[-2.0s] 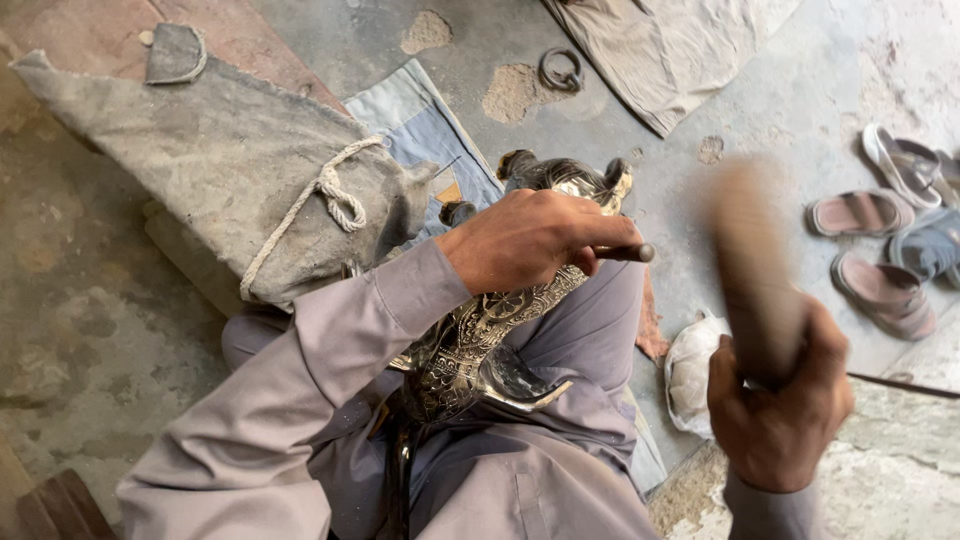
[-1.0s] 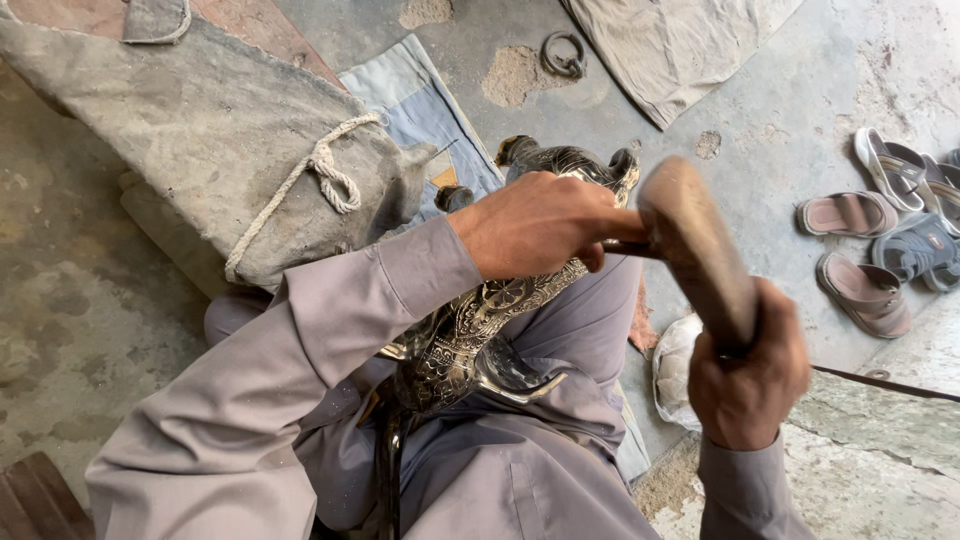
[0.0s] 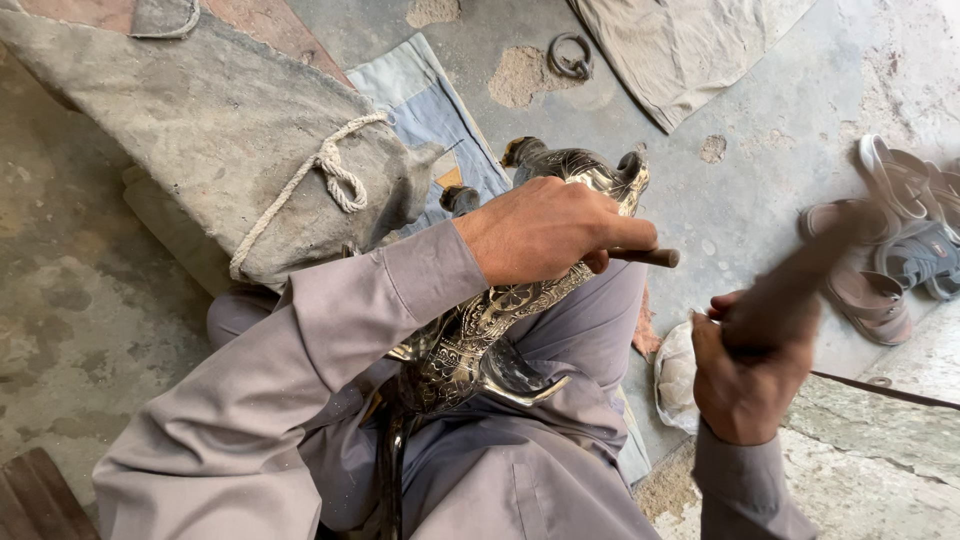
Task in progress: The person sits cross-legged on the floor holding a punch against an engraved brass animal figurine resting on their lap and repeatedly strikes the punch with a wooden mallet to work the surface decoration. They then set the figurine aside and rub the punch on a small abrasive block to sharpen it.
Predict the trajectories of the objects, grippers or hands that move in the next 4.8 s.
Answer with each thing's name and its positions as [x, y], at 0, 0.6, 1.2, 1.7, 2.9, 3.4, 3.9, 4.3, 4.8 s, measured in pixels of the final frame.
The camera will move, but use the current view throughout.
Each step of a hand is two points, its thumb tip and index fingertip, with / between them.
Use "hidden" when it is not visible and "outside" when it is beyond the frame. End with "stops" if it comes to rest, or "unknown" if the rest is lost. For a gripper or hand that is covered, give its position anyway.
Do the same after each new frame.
wooden mallet stick: [795, 278] [811, 255] [809, 249] [717, 242] [746, 209] [673, 221] [722, 185] [637, 196] [678, 159]
metal punch: [638, 255] [625, 241] [624, 242] [618, 243] [600, 239] [590, 235] [575, 224] [576, 229] [560, 219]
left hand: [607, 240]/[644, 244] [598, 244]/[632, 228] [602, 245]/[630, 229] [588, 246]/[624, 230] [572, 238]/[610, 227] [568, 237]/[613, 222] [568, 237]/[584, 217] [550, 242]/[595, 204] [542, 235]/[568, 210]
right hand: [703, 314]/[767, 285] [699, 317]/[755, 281] [704, 307]/[746, 276] [707, 301]/[737, 265] [703, 282]/[743, 246] [717, 266]/[733, 237] [710, 257]/[736, 221] [701, 249]/[715, 213] [693, 250]/[718, 204]

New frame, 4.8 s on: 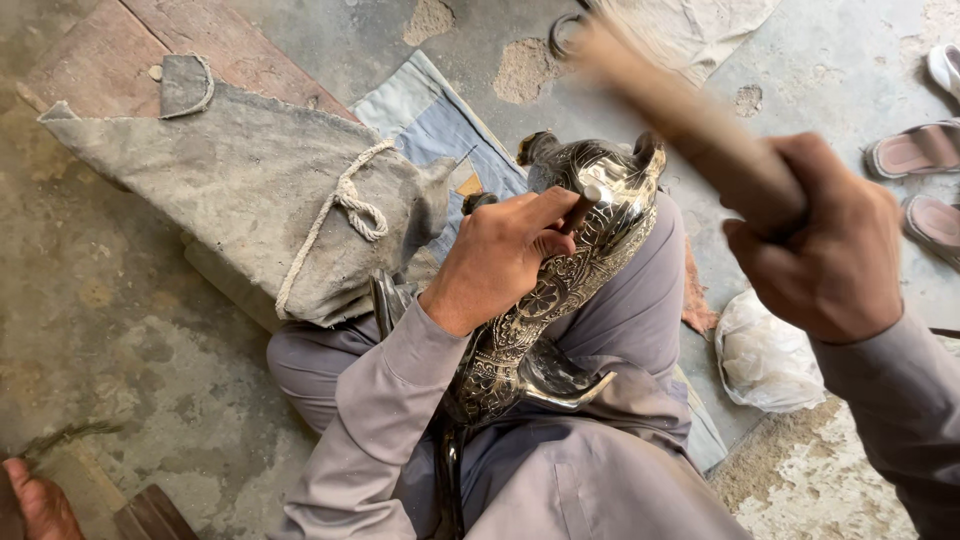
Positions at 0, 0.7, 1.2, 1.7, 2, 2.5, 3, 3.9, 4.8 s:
wooden mallet stick: [693, 127] [704, 130] [675, 123] [727, 145] [863, 145] [809, 177] [815, 191] [809, 164] [686, 145]
metal punch: [578, 212] [574, 222] [563, 225] [613, 196] [617, 205] [622, 225] [610, 225] [605, 213] [583, 207]
left hand: [562, 230]/[583, 202] [543, 238]/[576, 211] [530, 243]/[564, 220] [604, 225]/[615, 179] [589, 220]/[622, 186] [595, 233]/[626, 207] [582, 237]/[613, 210] [573, 225]/[608, 198] [554, 230]/[595, 193]
right hand: [726, 220]/[745, 167] [716, 213]/[734, 166] [700, 219]/[712, 177] [718, 266]/[773, 251] [723, 241]/[753, 237] [712, 261]/[761, 244] [715, 255]/[761, 241] [719, 241]/[748, 231] [716, 221]/[755, 203]

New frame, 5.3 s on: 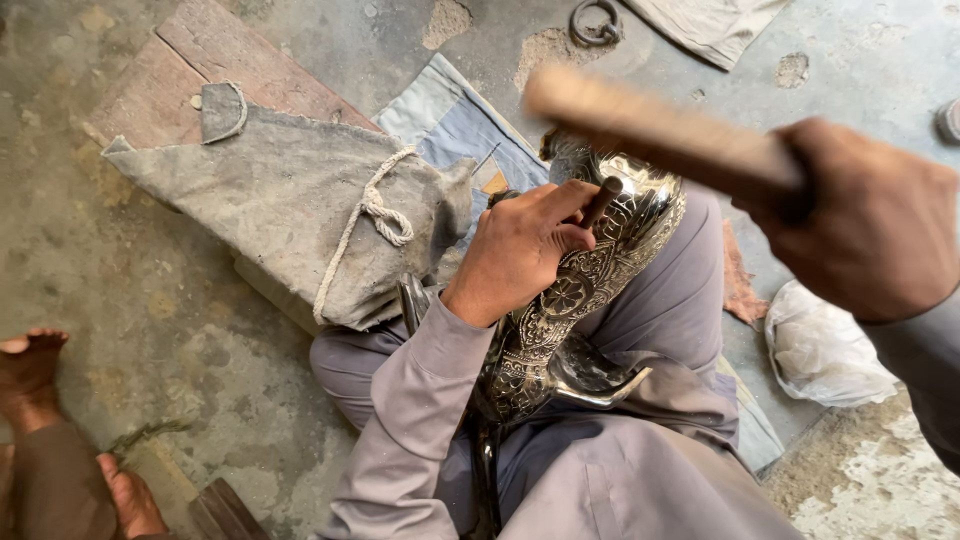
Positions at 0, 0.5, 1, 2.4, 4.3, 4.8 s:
engraved brass elephant figurine: [564, 294] [564, 294] [564, 294] [530, 250] [527, 118] [566, 122]
wooden mallet stick: [667, 138] [620, 186] [775, 207] hidden hidden hidden
metal punch: [597, 206] [557, 228] [421, 281] [418, 452] hidden hidden
left hand: [577, 227]/[602, 193] [572, 243]/[560, 227] [451, 291]/[432, 277] [402, 453]/[432, 442] unknown
right hand: [737, 203]/[773, 177] [735, 205]/[756, 180] [748, 274]/[795, 269] [636, 96]/[608, 101] [589, 227]/[598, 211] [610, 231]/[621, 211]

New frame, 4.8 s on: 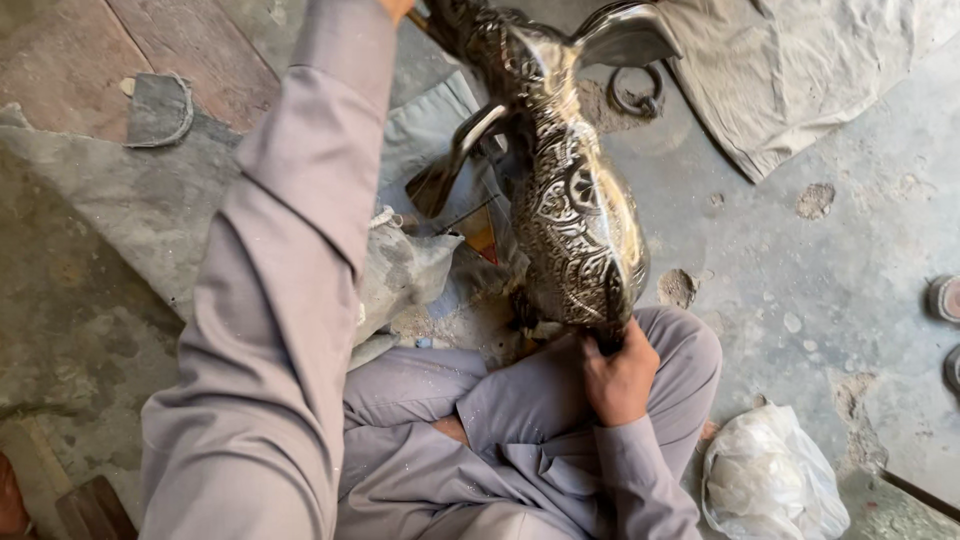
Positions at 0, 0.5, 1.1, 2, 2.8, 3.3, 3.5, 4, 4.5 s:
engraved brass elephant figurine: [570, 195] [596, 190] stops
metal punch: hidden hidden [448, 471] [556, 372] [330, 250] [390, 259] [410, 288] [444, 326] [440, 323]
small reddish sharpening stone: hidden hidden [279, 534] [217, 479] [234, 278] [319, 297] [303, 313] stops
right hand: [584, 326]/[600, 307] [672, 349]/[695, 317] [475, 473]/[464, 437] [560, 391]/[546, 365] [313, 276]/[325, 228] [379, 311]/[393, 244] [389, 322]/[411, 263] [452, 336]/[429, 305] [422, 338]/[386, 287]

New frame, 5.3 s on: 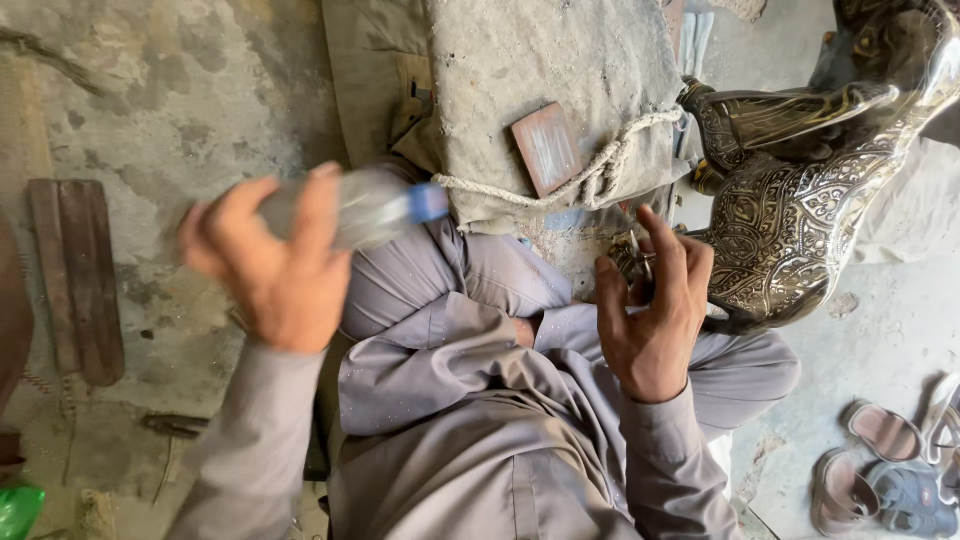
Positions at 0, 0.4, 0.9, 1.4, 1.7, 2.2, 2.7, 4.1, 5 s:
metal punch: [633, 233] [625, 191] [633, 199] [630, 158] [655, 177] [652, 206] [620, 219] [601, 179] [609, 205]
clear plastic bottle with blue cap: [338, 212] [432, 94] [434, 107] [450, 97] [435, 112] [437, 123] [186, 322] [162, 381] [156, 424]
left hand: [338, 219]/[326, 176] [458, 113]/[505, 84] [464, 104]/[528, 82] [473, 125]/[538, 92] [476, 121]/[521, 92] [448, 158]/[453, 82] [235, 288]/[135, 279] [186, 349]/[84, 387] [335, 348]/[299, 344]
right hand: [608, 265]/[647, 215] [597, 191]/[603, 169] [604, 202]/[613, 184] [590, 159]/[586, 135] [621, 169]/[639, 141] [623, 208]/[631, 184] [619, 257]/[575, 188] [611, 230]/[581, 151] [614, 250]/[572, 168]

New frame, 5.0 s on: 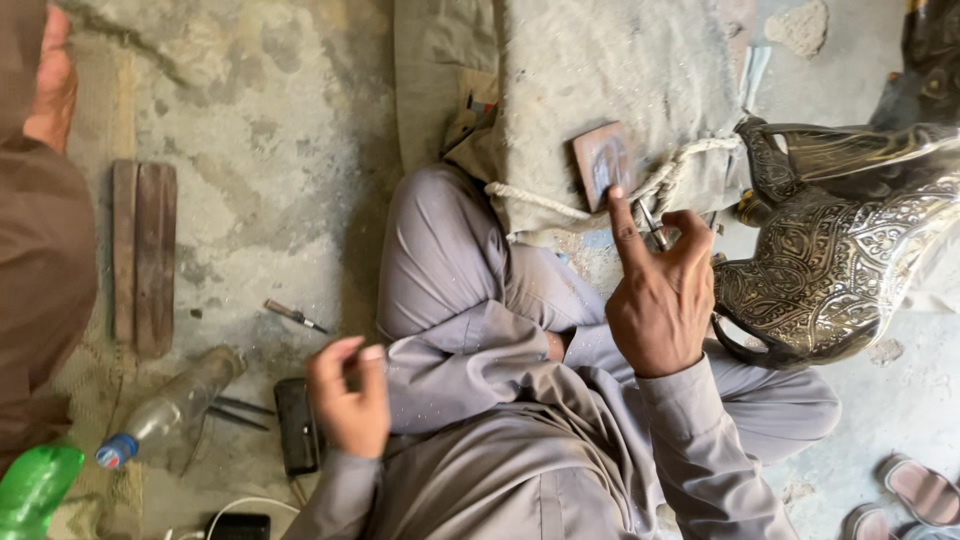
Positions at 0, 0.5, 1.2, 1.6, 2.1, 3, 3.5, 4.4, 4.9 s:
metal punch: [654, 226] [647, 191] [663, 208] hidden hidden hidden [602, 219] [584, 211] [731, 294]
small reddish sharpening stone: [606, 165] [616, 142] [607, 141] [611, 130] [612, 133] [598, 113] [598, 112] [597, 108] [607, 131]
grey canvas cloth with rope: [615, 83] [615, 83] [615, 83] [615, 83] [601, 123] [598, 92] [592, 88] [597, 85] [605, 100]
left hand: [369, 343]/[336, 336] [595, 229]/[573, 129] [599, 238]/[574, 144] [602, 241]/[573, 146] [599, 239]/[574, 140] [589, 240]/[573, 158] [580, 241]/[564, 167] [572, 225]/[570, 151] [600, 253]/[574, 164]
right hand: [654, 271]/[620, 187] [636, 243]/[595, 156] [649, 284]/[616, 197] [692, 260]/[788, 203] [654, 286]/[651, 277] [580, 214]/[608, 205] [580, 210]/[611, 208] [557, 206]/[584, 196] [717, 300]/[764, 260]

